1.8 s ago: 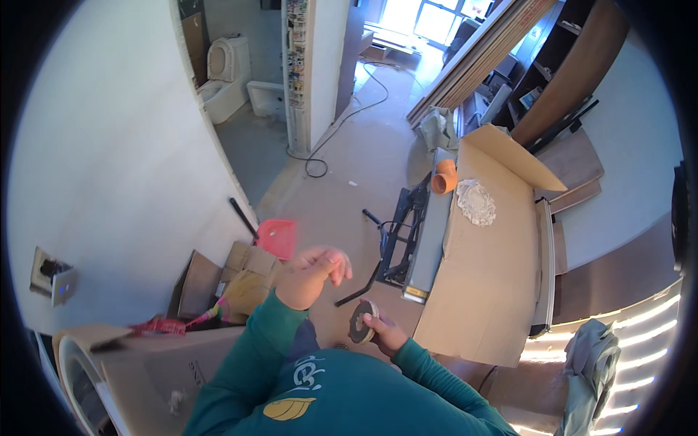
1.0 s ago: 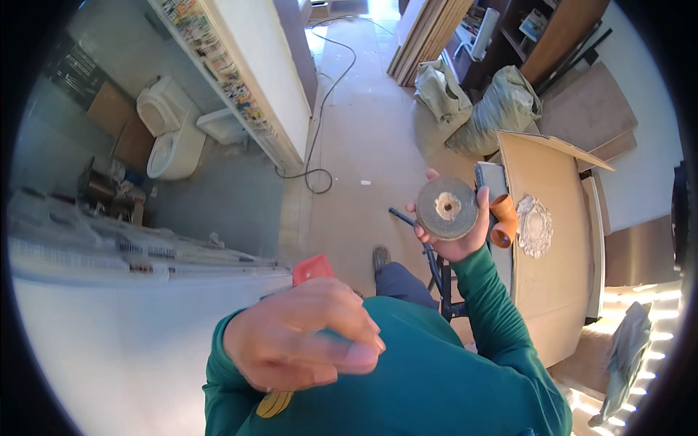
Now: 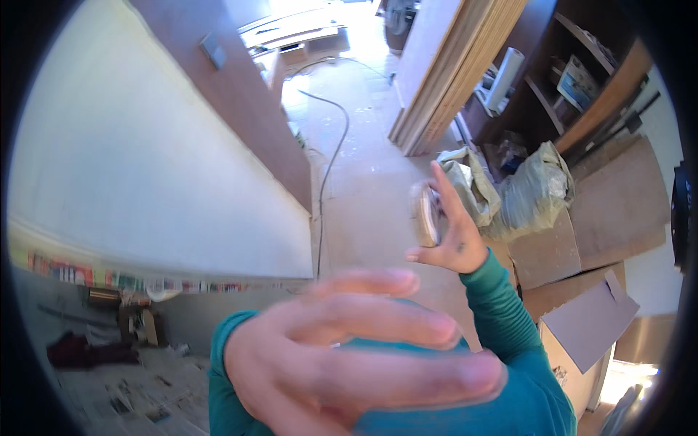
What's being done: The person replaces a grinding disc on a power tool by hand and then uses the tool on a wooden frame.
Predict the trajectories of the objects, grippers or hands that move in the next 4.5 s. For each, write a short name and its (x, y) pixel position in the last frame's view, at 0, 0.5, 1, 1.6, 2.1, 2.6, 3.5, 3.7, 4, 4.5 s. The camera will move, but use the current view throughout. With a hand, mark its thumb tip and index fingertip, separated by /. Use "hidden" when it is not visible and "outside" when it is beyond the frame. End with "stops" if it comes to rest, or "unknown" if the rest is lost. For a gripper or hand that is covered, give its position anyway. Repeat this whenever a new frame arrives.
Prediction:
thick gray sanding disc with wood and white backing: (426, 215) (403, 94) (355, 46) (320, 51) (290, 53) (286, 40) (252, 52) (259, 66) (274, 84) (229, 80)
left hand: (419, 400)/(453, 421) (384, 110)/(381, 92) (360, 43)/(348, 46) (330, 50)/(314, 48) (300, 48)/(279, 57) (295, 35)/(278, 43) (261, 49)/(244, 55) (265, 61)/(250, 71) (279, 77)/(267, 91) (233, 73)/(224, 86)
right hand: (411, 264)/(438, 163) (394, 135)/(420, 63) (356, 64)/(358, 37) (406, 103)/(407, 101) (381, 66)/(384, 68) (344, 42)/(347, 44) (312, 34)/(317, 36) (305, 34)/(311, 35) (310, 37)/(313, 38) (284, 35)/(288, 36)

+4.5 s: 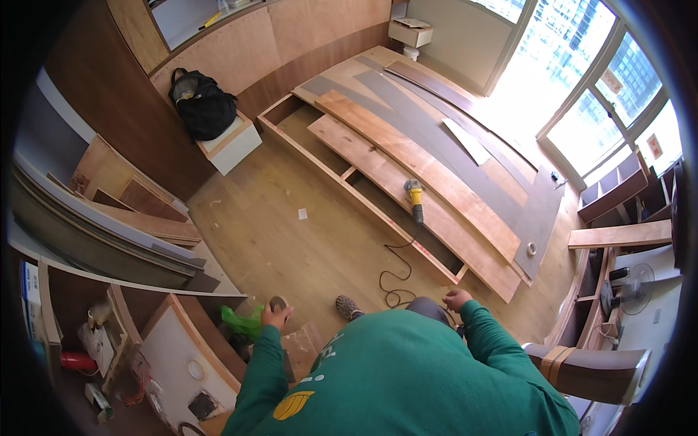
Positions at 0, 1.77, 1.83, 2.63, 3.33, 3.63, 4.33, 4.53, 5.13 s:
thick gray sanding disc with wood and white backing: (278, 306) (261, 307) (257, 316) (270, 307) (287, 343) (213, 369) (220, 379) (231, 391) (215, 392)
yellow and black angle grinder: (416, 199) (416, 199) (414, 205) (404, 191) (312, 140) (260, 197) (190, 269) (185, 278) (182, 273)
thin dark worn grinding disc: (411, 185) (410, 173) (408, 180) (388, 158) (267, 115) (206, 214) (149, 306) (146, 314) (137, 304)
left hand: (290, 307)/(267, 301) (271, 308)/(253, 318) (272, 317)/(254, 324) (280, 309)/(265, 316) (300, 331)/(276, 358) (221, 374)/(211, 368) (223, 368)/(229, 387) (237, 376)/(237, 405) (202, 355)/(196, 378)
right hand: (442, 299)/(445, 299) (404, 212)/(412, 217) (405, 211)/(415, 214) (403, 187)/(398, 189) (308, 95)/(286, 133) (223, 156)/(221, 195) (156, 258)/(171, 283) (154, 272)/(168, 292) (155, 266)/(166, 287)

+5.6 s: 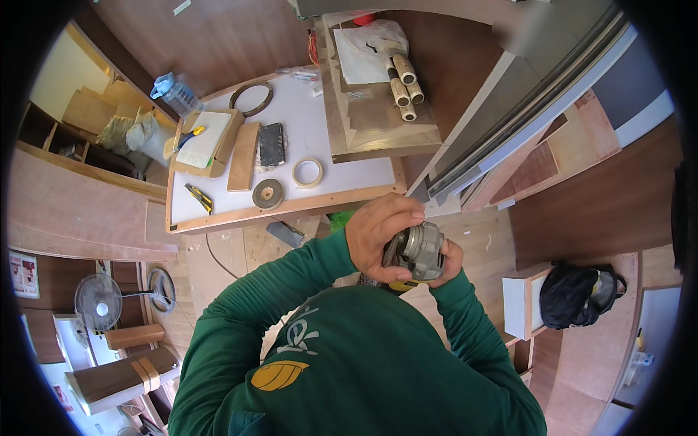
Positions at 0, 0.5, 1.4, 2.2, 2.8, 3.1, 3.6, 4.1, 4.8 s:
yellow and black angle grinder: (408, 267) (414, 265) (427, 264) (427, 260) (445, 290) (442, 285) (432, 259) (442, 255) (440, 265)
thin dark worn grinding disc: (393, 246) (397, 231) (411, 252) (407, 244) (410, 237) (412, 234) (415, 228) (476, 207) (483, 223)
small metal lock nut: hidden hidden hidden hidden hidden hidden hidden (464, 208) (474, 222)
left hand: (410, 271)/(421, 211) (418, 249)/(420, 194) (433, 265)/(450, 232) (426, 277)/(449, 234) (437, 320)/(449, 304) (437, 308)/(448, 290) (445, 248)/(445, 206) (474, 224)/(494, 177) (471, 236)/(490, 196)
right hand: (443, 241)/(410, 227) (447, 241)/(410, 228) (457, 231)/(431, 222) (455, 228)/(416, 218) (476, 270)/(410, 255) (473, 263)/(410, 250) (466, 234)/(422, 221) (497, 214)/(467, 197) (483, 222)/(466, 206)

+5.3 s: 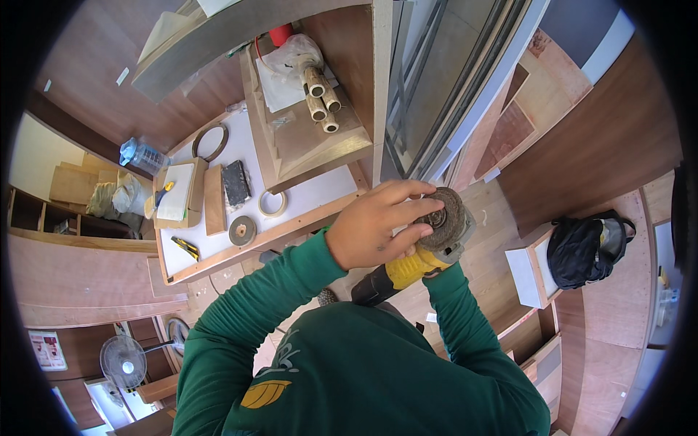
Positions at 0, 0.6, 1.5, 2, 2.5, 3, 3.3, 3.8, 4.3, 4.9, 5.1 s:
yellow and black angle grinder: (408, 268) (413, 271) (410, 271) (407, 273) (411, 270) (408, 265) (418, 263) (438, 270) (431, 261) stops
thin dark worn grinding disc: (440, 217) (444, 222) (438, 216) (435, 223) (435, 218) (415, 209) (326, 230) (305, 200) stops
small metal lock nut: (437, 216) (434, 217) (428, 219) (427, 221) (421, 209) hidden hidden hidden (259, 240) hidden hidden
left hand: (424, 231)/(437, 205) (433, 238)/(437, 211) (426, 233)/(421, 211) (434, 239)/(427, 209) (419, 209)/(420, 199) (388, 180)/(398, 192) (304, 213)/(310, 219) (293, 185)/(292, 186) (252, 235)/(258, 233) (244, 246)/(248, 245) (247, 252)/(252, 252)
right hand: (440, 209)/(407, 207) (449, 222)/(422, 210) (446, 221)/(424, 209) (431, 221)/(417, 204) (438, 221)/(426, 205) (440, 220)/(406, 225) (454, 226)/(419, 230) (473, 236)/(440, 239) (466, 229)/(433, 228) (469, 230)/(433, 228) (472, 234)/(437, 230)

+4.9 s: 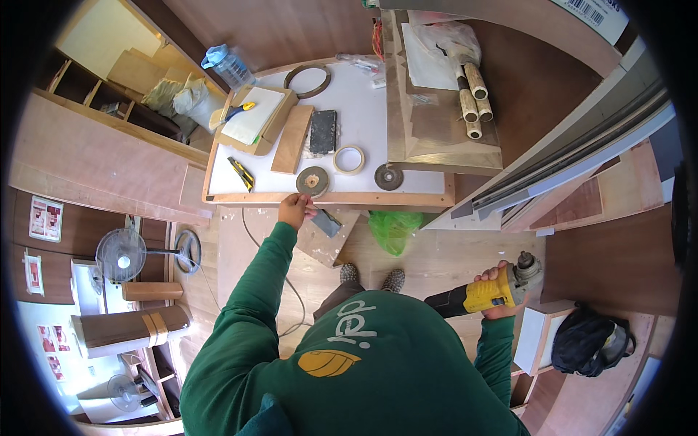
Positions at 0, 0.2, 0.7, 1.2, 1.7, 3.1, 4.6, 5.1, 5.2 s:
thick gray sanding disc with wood and white backing: (312, 182) (312, 182) (313, 180) (311, 176) (316, 174) outside outside stops
yellow and black angle grinder: (486, 293) (488, 296) (482, 311) (435, 376) (431, 399) (435, 409) (413, 406) stops
left hand: (305, 196)/(309, 197) (306, 203)/(310, 205) (310, 199)/(310, 182) (311, 194)/(315, 178) (301, 168)/(309, 174) (461, 419)/(479, 404) outside stops
right hand: (530, 282)/(503, 265) (530, 286)/(504, 268) (531, 308)/(507, 285) (481, 393)/(474, 365) (474, 422)/(466, 395) (479, 427)/(475, 397) (476, 417)/(473, 402) (468, 411)/(465, 399) (467, 410)/(463, 399)

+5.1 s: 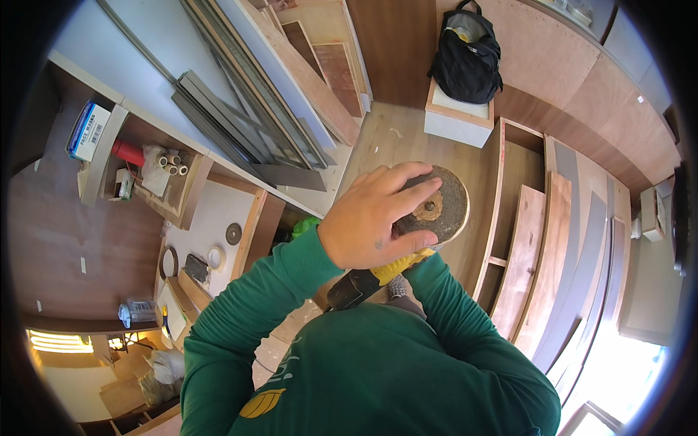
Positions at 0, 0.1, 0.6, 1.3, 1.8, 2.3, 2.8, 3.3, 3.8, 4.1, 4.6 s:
small metal lock nut: hidden hidden hidden (363, 192) (427, 206) stops
left hand: (427, 241)/(435, 182) (427, 239)/(435, 179) (334, 204)/(364, 193) (364, 207)/(376, 188) (414, 217)/(436, 192) (417, 223)/(434, 198) (415, 222)/(428, 201) (415, 227)/(432, 206) (411, 220)/(435, 201) (416, 225)/(432, 201) (411, 216)/(436, 203)
right hand: (432, 203)/(390, 208) (431, 205)/(392, 210) (421, 214)/(397, 222) (418, 216)/(397, 227) (422, 204)/(392, 206) (415, 202)/(388, 200) (411, 202)/(391, 195) (407, 203)/(387, 196) (407, 202)/(385, 196) stops

